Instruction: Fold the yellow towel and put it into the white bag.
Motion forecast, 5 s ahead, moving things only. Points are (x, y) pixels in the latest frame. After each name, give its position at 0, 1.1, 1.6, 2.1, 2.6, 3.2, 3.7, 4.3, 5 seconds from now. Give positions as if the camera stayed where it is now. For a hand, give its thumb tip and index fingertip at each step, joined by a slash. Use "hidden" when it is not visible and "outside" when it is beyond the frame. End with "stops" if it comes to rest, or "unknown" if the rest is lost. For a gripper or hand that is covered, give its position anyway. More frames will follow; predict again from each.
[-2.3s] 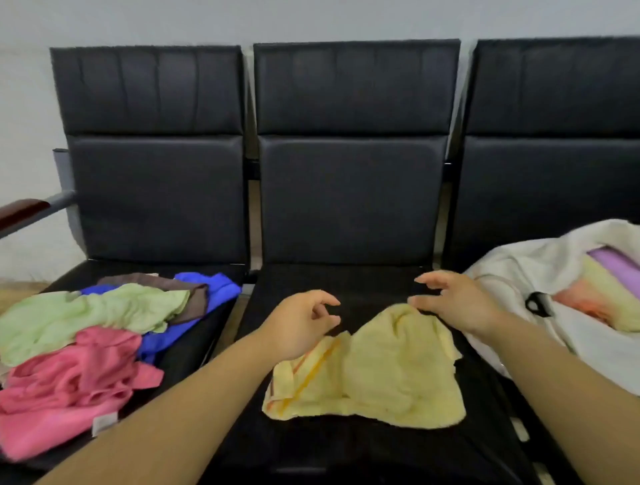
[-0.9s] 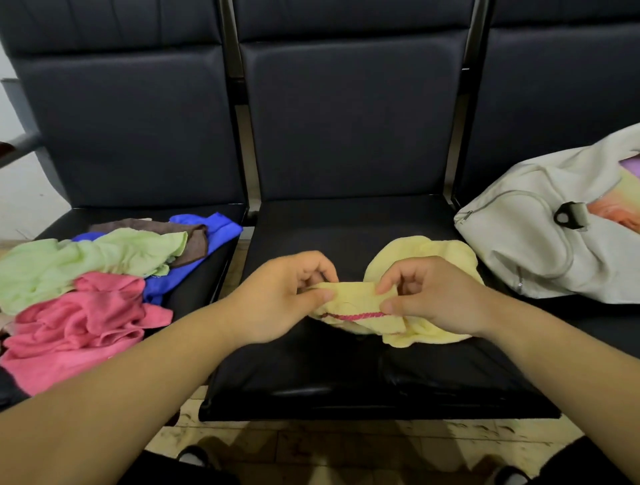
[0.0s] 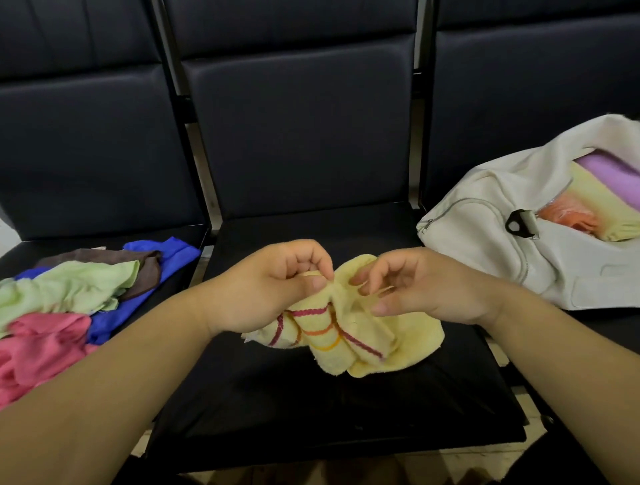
yellow striped towel: (350, 325) (335, 309) (334, 304) (334, 291) (337, 289) (338, 288) (336, 287) (344, 263) (337, 338)
left hand: (328, 279)/(336, 281) (300, 293)/(307, 278) (297, 242)/(319, 248) (293, 246)/(311, 253) (300, 284)/(321, 280) (302, 291)/(319, 295) (296, 312)/(314, 298) (280, 264)/(301, 241) (178, 115)/(217, 46)
right hand: (375, 315)/(371, 298) (358, 306)/(349, 301) (358, 334)/(347, 329) (350, 312)/(341, 300) (359, 269)/(351, 259) (353, 250)/(339, 244) (355, 261)/(346, 263) (367, 222)/(356, 216) (409, 166)/(373, 105)

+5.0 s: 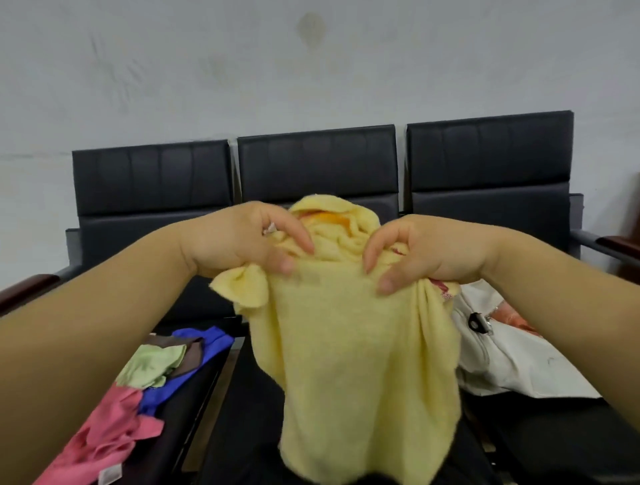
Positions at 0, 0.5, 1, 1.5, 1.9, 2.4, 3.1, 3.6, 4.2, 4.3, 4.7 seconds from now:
yellow striped towel: (352, 340) (315, 310) (316, 314) (328, 410) (329, 426) stops
left hand: (299, 274)/(314, 256) (272, 255)/(298, 243) (279, 348)/(298, 334) (287, 412)/(303, 401) (284, 406)/(305, 388) (282, 377)/(286, 373) (277, 384)/(285, 376) (270, 377)/(281, 363) (269, 375)/(274, 366) (268, 376)/(274, 372) (266, 377)/(269, 368)
right hand: (375, 293)/(362, 273) (351, 250)/(331, 246) (354, 335)/(334, 327) (368, 408)/(356, 399) (367, 394)/(358, 387) (377, 380)/(371, 359) (385, 371)/(375, 363) (388, 360)/(382, 355) (391, 363)/(385, 354) (389, 365)/(382, 358) (387, 369)/(380, 360)

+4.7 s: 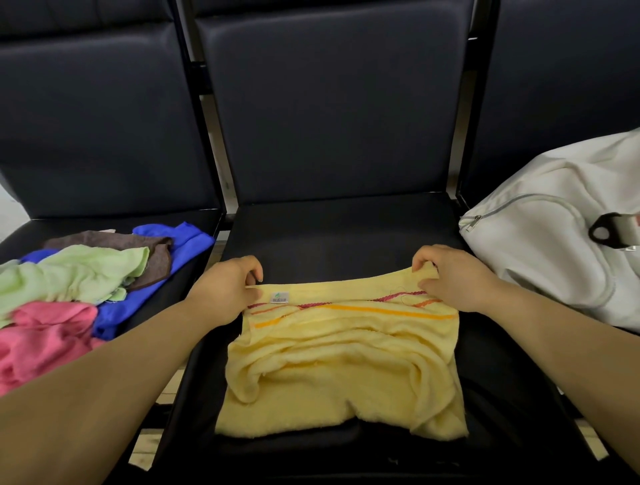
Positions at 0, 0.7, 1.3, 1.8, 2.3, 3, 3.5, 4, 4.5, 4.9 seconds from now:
yellow striped towel: (343, 357) (343, 357) (326, 265) (334, 101) (344, 335) (340, 301) (341, 300) (347, 300) (337, 300) (338, 318)
left hand: (257, 291)/(260, 281) (259, 294)/(262, 288) (211, 194)/(219, 195) (117, 78)/(125, 74) (224, 358)/(230, 352) (243, 255)/(254, 251) (249, 252)/(249, 247) (315, 291)/(314, 273) (351, 339)/(346, 306) (328, 401)/(344, 379)
right hand: (422, 283)/(414, 272) (418, 271)/(418, 267) (434, 167)/(432, 151) (534, 32)/(539, 9) (453, 347)/(448, 338) (415, 247)/(414, 238) (423, 251)/(424, 246) (403, 276)/(398, 264) (390, 383)/(385, 362) (402, 398)/(384, 368)

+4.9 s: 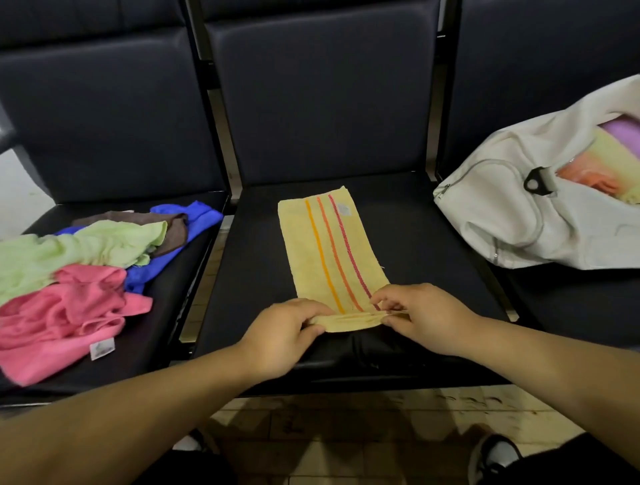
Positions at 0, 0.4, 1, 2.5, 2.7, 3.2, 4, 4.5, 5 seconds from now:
yellow striped towel: (330, 262) (339, 279) (325, 262) (338, 276) (339, 276) (338, 285) (451, 245) outside outside
white zippered bag: (548, 185) (548, 185) (548, 185) (548, 185) (548, 185) (548, 185) (548, 185) (548, 185) (564, 212)
left hand: (323, 325)/(336, 309) (296, 282)/(310, 265) (293, 243)/(296, 227) (302, 256)/(305, 255) (302, 270)/(306, 247) (310, 273)/(313, 269) (404, 232)/(416, 202) (624, 130)/outside (544, 122)/(565, 101)
right hand: (382, 322)/(369, 302) (367, 276)/(359, 254) (346, 241)/(341, 233) (367, 265)/(364, 263) (367, 267)/(366, 263) (350, 287)/(340, 285) (450, 257)/(436, 227) outside outside

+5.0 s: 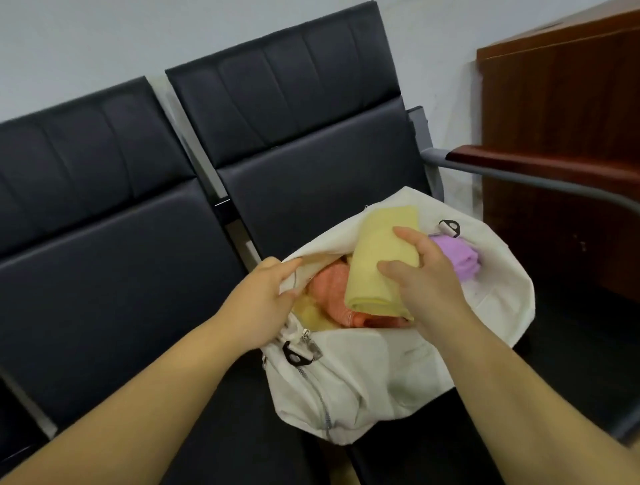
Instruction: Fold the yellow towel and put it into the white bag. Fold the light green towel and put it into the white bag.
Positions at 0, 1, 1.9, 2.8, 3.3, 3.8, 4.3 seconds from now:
yellow striped towel: (382, 260) (294, 297) (284, 315) (314, 318) stops
white zippered bag: (395, 320) (399, 305) (398, 304) (387, 284) stops
left hand: (296, 283)/(307, 255) (271, 292)/(273, 245) (264, 313)/(270, 263) outside/(64, 417) outside outside outside
right hand: (381, 261)/(395, 223) (305, 324)/(276, 290) (273, 328)/(279, 299) (118, 480)/(138, 390) outside outside outside

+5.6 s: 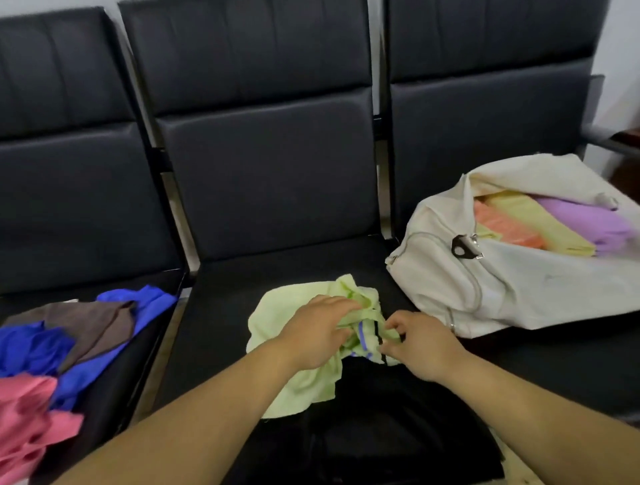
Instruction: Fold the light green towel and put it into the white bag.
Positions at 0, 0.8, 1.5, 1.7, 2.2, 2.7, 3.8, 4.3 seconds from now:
light green striped towel: (305, 340) (333, 351) (325, 354) (306, 356) (309, 354) (305, 341) (307, 327) (303, 271)
left hand: (349, 328)/(360, 300) (276, 330)/(287, 299) (276, 374)/(293, 376) (252, 312)/(273, 321) (259, 343)/(276, 346) (263, 352)/(278, 348) (260, 353)/(276, 341) (194, 240)/(218, 213)
right hand: (379, 348)/(383, 331) (343, 305)/(339, 302) (320, 312)/(316, 313) (315, 363)/(302, 353) (302, 331)/(300, 327) (304, 313)/(300, 311) (321, 281)/(303, 282) (322, 230)/(297, 214)

